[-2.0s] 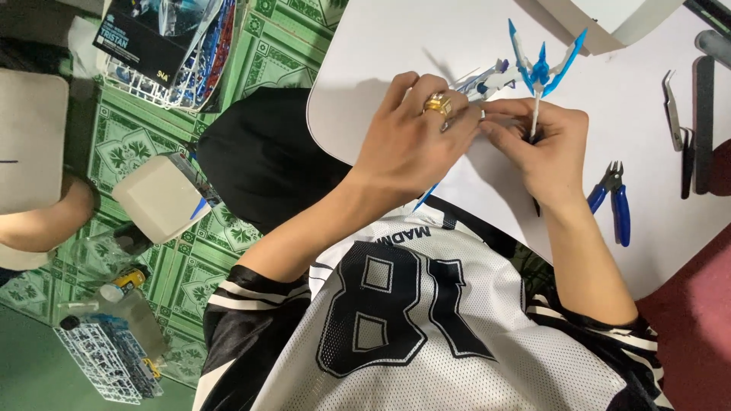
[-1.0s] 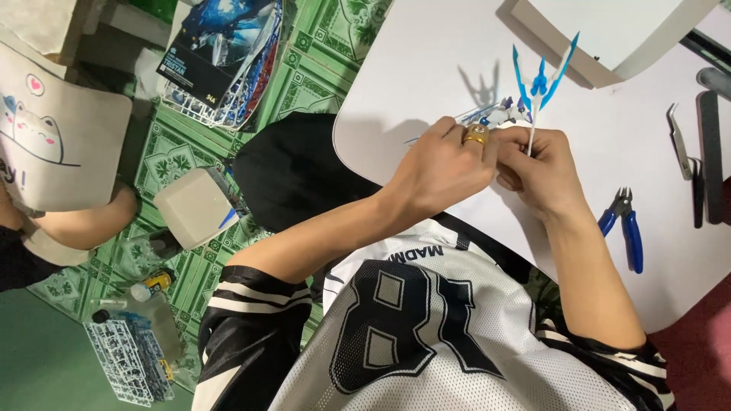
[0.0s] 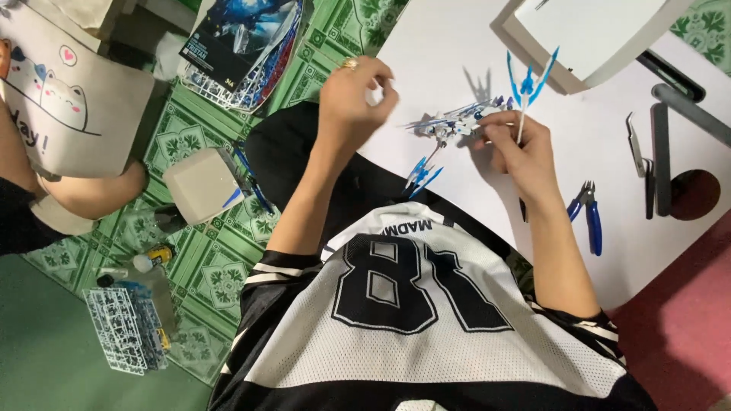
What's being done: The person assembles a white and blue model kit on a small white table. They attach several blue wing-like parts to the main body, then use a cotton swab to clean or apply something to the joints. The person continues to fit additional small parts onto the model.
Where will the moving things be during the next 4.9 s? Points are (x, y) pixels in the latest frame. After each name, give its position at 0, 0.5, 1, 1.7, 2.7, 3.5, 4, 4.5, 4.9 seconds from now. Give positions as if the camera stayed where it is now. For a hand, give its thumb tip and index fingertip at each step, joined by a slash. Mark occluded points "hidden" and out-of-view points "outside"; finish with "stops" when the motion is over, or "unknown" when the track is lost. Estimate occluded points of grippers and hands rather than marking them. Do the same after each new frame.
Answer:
blue and white trident part: (522, 116) (524, 125) (478, 142) (477, 150) (474, 143) (477, 135) (484, 143) (530, 175) (467, 146)
left hand: (385, 86)/(387, 81) (387, 101)/(390, 98) (386, 110)/(389, 102) (386, 112)/(390, 104) (380, 108)/(384, 99) (397, 143)/(406, 144) (446, 177)/(457, 161) (425, 158)/(460, 175) (457, 178)/(470, 181)
right hand: (490, 131)/(483, 123) (523, 131)/(508, 107) (478, 169)/(465, 170) (480, 166)/(461, 165) (477, 162)/(468, 153) (478, 155)/(469, 139) (487, 164)/(480, 158) (560, 170)/(541, 163) (482, 132)/(478, 127)

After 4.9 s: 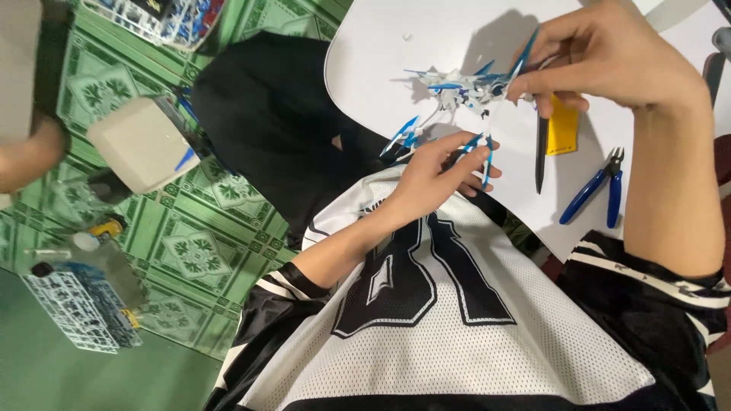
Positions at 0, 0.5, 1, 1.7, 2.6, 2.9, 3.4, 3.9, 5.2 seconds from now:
blue and white trident part: (498, 108) (479, 107) (476, 113) (472, 117) (486, 115) (488, 113) (485, 114) (484, 110) (484, 102)
tiny white plastic piece: (407, 37) (407, 37) (407, 37) (407, 37) (407, 37) (419, 76) (439, 141) (462, 132) (473, 120)
left hand: (482, 154)/(494, 150) (472, 150)/(487, 143) (466, 151)/(486, 150) (463, 149)/(483, 148) (388, 47)/(394, 20) (394, 41)/(399, 33) (437, 148)/(439, 139) (457, 134)/(463, 128) (470, 127)/(480, 120)
right hand: (522, 92)/(517, 84) (487, 96)/(489, 75) (485, 112)/(488, 103) (481, 120)/(478, 113) (492, 121)/(494, 117) (492, 122)/(492, 119) (493, 120)/(488, 117) (481, 126)/(481, 128) (485, 109)/(481, 106)

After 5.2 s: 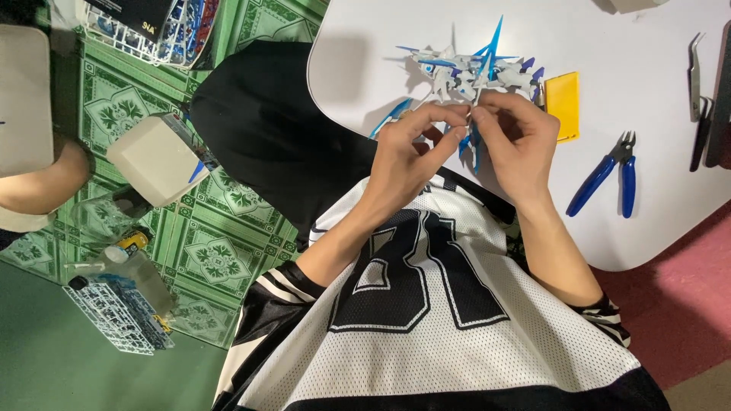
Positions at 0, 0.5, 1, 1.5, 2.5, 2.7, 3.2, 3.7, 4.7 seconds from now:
tiny white plastic piece: (468, 118) (468, 112) (468, 119) (465, 115) (480, 136) (480, 127) hidden hidden (473, 139)
left hand: (459, 128)/(468, 121) (458, 123)/(467, 116) (463, 126)/(467, 112) (459, 120)/(457, 108) (466, 141)/(468, 129) (467, 129)/(474, 122) (372, 151)/(369, 140) (400, 142)/(406, 129) (459, 141)/(467, 121)
right hand: (478, 107)/(473, 104) (479, 104)/(473, 102) (478, 104)/(472, 105) (488, 106)/(477, 103) (482, 135)/(482, 138) (483, 125)/(481, 129) (527, 141)/(532, 140) (481, 155)/(478, 158) (477, 134)/(477, 139)

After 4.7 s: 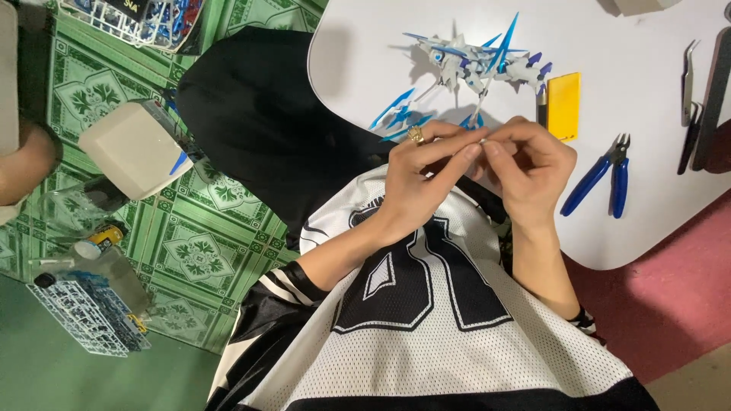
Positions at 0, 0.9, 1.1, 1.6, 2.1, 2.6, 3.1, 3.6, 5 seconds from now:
white and blue robot model: (477, 65) (477, 65) (477, 65) (477, 65) (477, 65) (477, 65) (477, 65) (477, 65) (492, 71)
blue and white trident part: (483, 96) (488, 92) (490, 92) (492, 95) (492, 93) (493, 89) (495, 90) (494, 93) (497, 103)
tiny white plastic piece: (482, 142) (481, 106) (482, 107) (482, 108) (483, 105) hidden hidden hidden hidden
left hand: (474, 145)/(483, 125) (470, 119)/(473, 94) (470, 119)/(474, 100) (469, 116)/(475, 98) (467, 114)/(474, 95) (464, 122)/(478, 93) (465, 124)/(486, 98) (453, 134)/(467, 107) (443, 68)/(454, 52)
right hand: (488, 137)/(487, 142) (490, 101)/(489, 103) (490, 98)/(491, 102) (492, 100)/(494, 102) (493, 97)/(491, 93) (494, 94)/(490, 91) (492, 96)/(492, 97) (491, 102)/(490, 102) (491, 120)/(499, 104)

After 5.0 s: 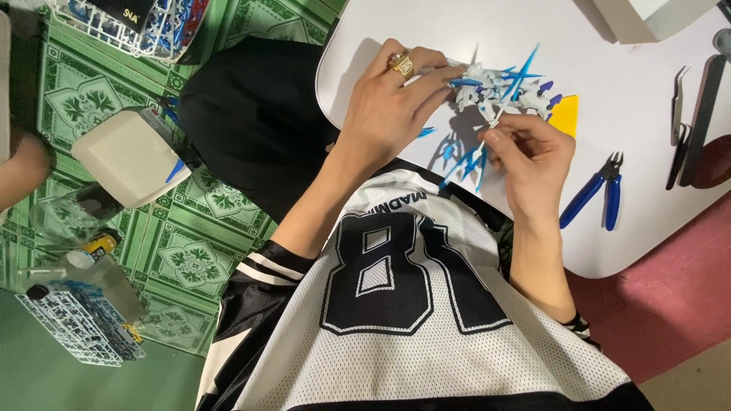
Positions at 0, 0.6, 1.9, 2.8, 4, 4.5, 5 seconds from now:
white and blue robot model: (493, 89) (495, 91) (488, 83) (512, 74) (507, 59) (509, 70) (489, 74)
blue and white trident part: (497, 119) (498, 120) (504, 109) (532, 111) (509, 99) (504, 109) (488, 118)
left hand: (449, 86)/(460, 71) (452, 90)/(458, 72) (396, 84)/(395, 65) (440, 110)/(449, 80) (469, 80)/(468, 66) (464, 83)/(467, 61) (452, 86)/(480, 54)
right hand: (491, 135)/(499, 120) (493, 138)/(499, 117) (502, 118)/(499, 109) (551, 101)/(528, 107) (523, 100)/(513, 87) (623, 96)/(647, 70) (491, 81)/(513, 58)

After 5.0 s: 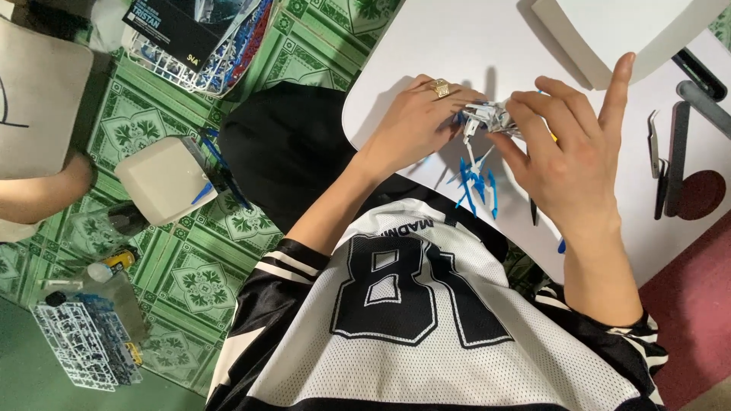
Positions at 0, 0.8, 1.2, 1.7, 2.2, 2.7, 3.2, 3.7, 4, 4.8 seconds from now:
white and blue robot model: (489, 116) (500, 110) (502, 104) (498, 100) (498, 99) (499, 95) (497, 95) (499, 96) (503, 97) (497, 95)
blue and white trident part: (489, 152) (497, 140) (502, 134) (496, 131) (500, 126) (511, 116) (510, 113) (512, 111) (513, 109) (498, 116)
left hand: (459, 127)/(482, 102) (456, 114)/(470, 91) (455, 107)/(467, 91) (469, 109)/(471, 88) (472, 112)/(473, 93) (463, 106)/(465, 90) (452, 107)/(455, 80) (453, 111)/(460, 93) (453, 116)/(467, 88) (448, 124)/(462, 102)
right hand: (491, 122)/(508, 104) (505, 129)/(536, 84) (553, 141)/(555, 131) (502, 124)/(527, 97) (501, 116)/(522, 108) (507, 114)/(519, 113) (506, 112)/(518, 108) (509, 112)/(521, 111) (509, 112)/(521, 111) (548, 122)/(582, 93)

